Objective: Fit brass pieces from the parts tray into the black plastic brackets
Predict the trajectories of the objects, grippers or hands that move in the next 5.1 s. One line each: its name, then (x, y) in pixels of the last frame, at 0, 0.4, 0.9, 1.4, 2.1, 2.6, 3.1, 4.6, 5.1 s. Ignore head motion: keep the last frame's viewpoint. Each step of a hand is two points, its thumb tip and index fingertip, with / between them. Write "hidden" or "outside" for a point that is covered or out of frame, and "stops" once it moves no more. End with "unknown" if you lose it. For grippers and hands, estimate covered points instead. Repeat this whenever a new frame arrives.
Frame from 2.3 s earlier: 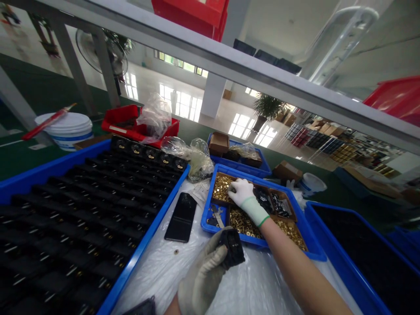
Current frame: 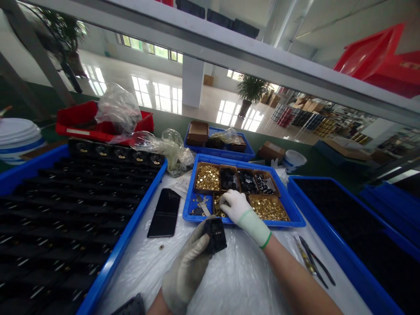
small brass ring piece: hidden (232, 201) (225, 232) (218, 242) (218, 243) (214, 241) (211, 239) (210, 238) (212, 241)
left hand: (206, 234)/(211, 220) (207, 234)/(213, 219) (215, 245)/(212, 217) (219, 251)/(215, 219) (215, 246)/(213, 219) unknown
right hand: (222, 205)/(221, 207) (233, 203)/(232, 204) (228, 236)/(225, 235) (219, 245)/(217, 246) (229, 244)/(219, 245) (229, 243)/(221, 235) (224, 241)/(219, 233) (252, 201)/(255, 202) (261, 202)/(255, 201)

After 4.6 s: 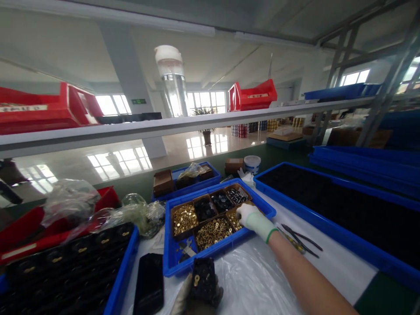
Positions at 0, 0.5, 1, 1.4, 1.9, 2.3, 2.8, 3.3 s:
small brass ring piece: (196, 280) (199, 281) (202, 283) (205, 284) (207, 287) (207, 288) (206, 284) (203, 284)
small brass piece: hidden (235, 211) (217, 254) (213, 277) (213, 287) (213, 289) (212, 284) hidden
right hand: (234, 217)/(237, 216) (238, 214)/(233, 216) (218, 258)/(216, 260) (216, 281)/(210, 282) (217, 291)/(211, 293) (217, 293)/(213, 295) (216, 286)/(213, 290) (219, 277)/(209, 273)

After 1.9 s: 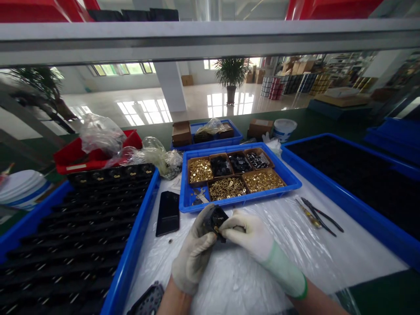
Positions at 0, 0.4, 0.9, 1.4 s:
left hand: (213, 233)/(211, 207) (214, 234)/(212, 207) (213, 229)/(212, 206) (206, 222)/(210, 205)
right hand: (223, 233)/(218, 234) (223, 235)/(220, 236) (223, 230)/(220, 232) (228, 226)/(219, 221)

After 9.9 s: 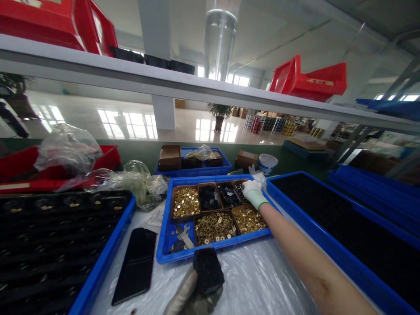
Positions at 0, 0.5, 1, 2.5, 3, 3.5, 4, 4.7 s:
black plastic bracket: hidden (207, 270) hidden (206, 273) (209, 278) (207, 277) (204, 272) (206, 272)
small silver metal pin: hidden hidden (231, 193) (212, 265) (217, 272) (212, 272) (208, 264) (209, 266)
right hand: (237, 187)/(241, 181) (239, 190)/(242, 185) (236, 194)/(234, 197) (222, 257)/(222, 270) (222, 264)/(221, 278) (218, 267)/(215, 278) (233, 197)/(232, 198) (227, 195)/(230, 191)

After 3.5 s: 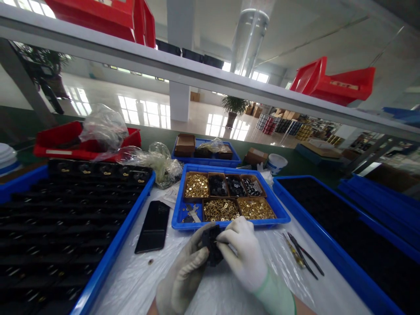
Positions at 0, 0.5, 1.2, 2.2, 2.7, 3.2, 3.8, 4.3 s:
small silver metal pin: (217, 242) (214, 235) (214, 237) (213, 236) (215, 236) (211, 233) hidden hidden
left hand: (204, 248)/(210, 227) (201, 240)/(203, 225) (202, 241)/(207, 225) (200, 240)/(202, 224) (201, 240)/(203, 225) (201, 234)/(201, 228) (201, 237)/(207, 230) (202, 238)/(205, 228)
right hand: (222, 239)/(219, 246) (239, 188)/(238, 189) (233, 186)/(236, 183) (232, 188)/(235, 187) (231, 192)/(235, 190) (231, 192)/(229, 194) (211, 231)/(209, 236) (212, 226)/(208, 231)

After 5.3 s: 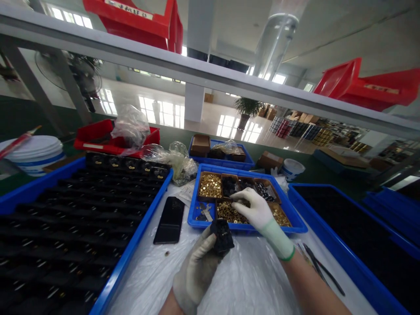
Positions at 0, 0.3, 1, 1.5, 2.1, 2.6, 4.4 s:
left hand: (215, 235)/(216, 224) (218, 238)/(220, 227) (218, 240)/(220, 225) (217, 239)/(220, 228) (211, 235)/(212, 224) (210, 235)/(215, 223) (208, 240)/(216, 223)
right hand: (234, 203)/(229, 200) (230, 233)/(223, 229) (226, 235)/(220, 232) (229, 234)/(223, 234) (223, 232)/(219, 234) (218, 190)/(217, 190) (219, 238)/(220, 246)

